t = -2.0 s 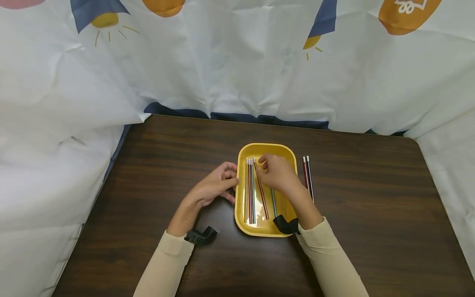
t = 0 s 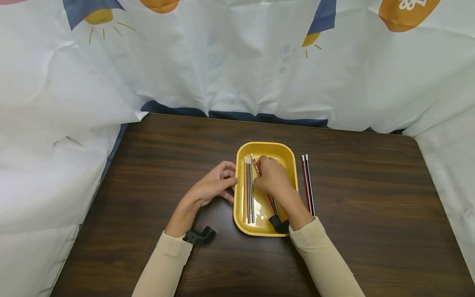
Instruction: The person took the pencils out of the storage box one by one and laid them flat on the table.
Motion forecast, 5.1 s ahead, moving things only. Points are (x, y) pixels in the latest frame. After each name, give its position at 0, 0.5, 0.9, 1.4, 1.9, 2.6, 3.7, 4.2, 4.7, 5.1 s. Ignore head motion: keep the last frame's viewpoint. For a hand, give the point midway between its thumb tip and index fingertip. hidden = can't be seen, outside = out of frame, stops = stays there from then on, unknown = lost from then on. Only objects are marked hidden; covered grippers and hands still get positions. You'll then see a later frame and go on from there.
red striped pencil: (263, 184) (265, 181) (269, 177) (276, 178) (283, 178) (292, 177) (316, 175) (317, 175) (320, 175) (322, 175)
right hand: (250, 176) (252, 169) (256, 165) (265, 165) (274, 165) (286, 163) (312, 159) (313, 159) (316, 159) (318, 160)

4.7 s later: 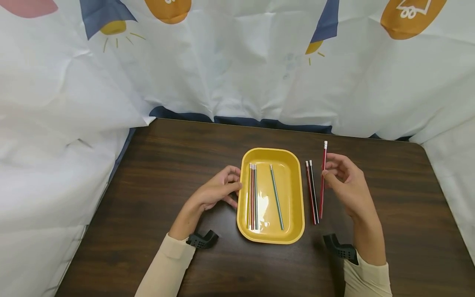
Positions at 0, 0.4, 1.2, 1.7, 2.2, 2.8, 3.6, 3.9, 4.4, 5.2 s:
red striped pencil: (324, 180) (326, 181) (321, 185) (319, 187) stops
right hand: (320, 164) (322, 165) (315, 171) (313, 173) (309, 175) (312, 176) (315, 173) (316, 169) (310, 167) (298, 168)

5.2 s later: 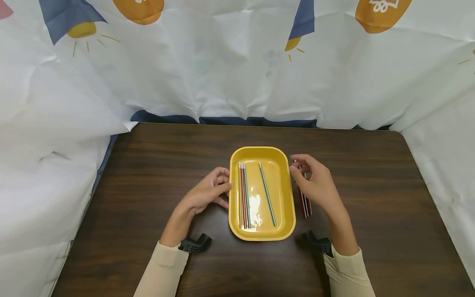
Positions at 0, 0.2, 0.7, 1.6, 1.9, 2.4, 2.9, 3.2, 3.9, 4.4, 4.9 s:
teal pencil with white eraser: (267, 195) (267, 195) (267, 195) (267, 195) (268, 195) (264, 196) (266, 193) (266, 193) (266, 193) (265, 185) (269, 180)
right hand: (285, 164) (279, 162) (259, 162) (249, 174) (251, 178) (253, 180) (254, 187) (255, 186) (253, 186) (251, 180) (257, 173)

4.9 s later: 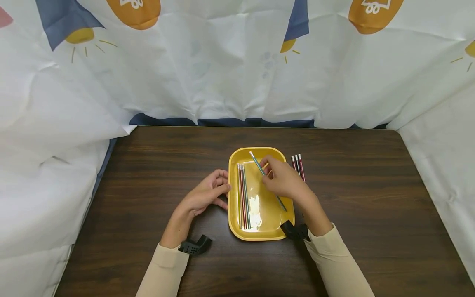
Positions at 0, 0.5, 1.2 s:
teal pencil with white eraser: (268, 181) (273, 173) (284, 172)
right hand: (255, 173) (264, 164) (277, 164)

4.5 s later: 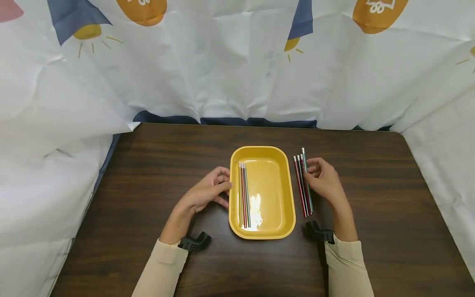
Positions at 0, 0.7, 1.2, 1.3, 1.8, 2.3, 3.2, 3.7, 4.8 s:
right hand: (301, 169) (300, 171) (303, 168) (304, 167) (303, 164) (303, 162) (295, 162) (283, 164) (247, 166)

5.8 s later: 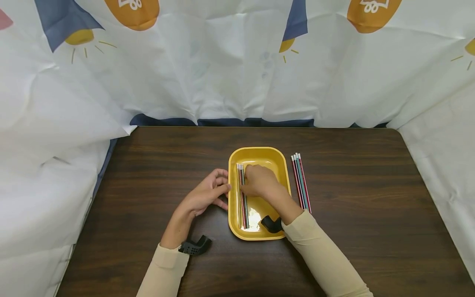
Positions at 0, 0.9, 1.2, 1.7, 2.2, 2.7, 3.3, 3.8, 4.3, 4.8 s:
teal pencil with white eraser: (246, 196) (247, 194) (246, 193) (251, 189) (256, 182) (264, 176) (284, 175) (289, 175) (288, 175) (293, 172)
right hand: (238, 188) (237, 186) (236, 186) (238, 184) (242, 174) (252, 167) (275, 165) (279, 165) (281, 166) (286, 161)

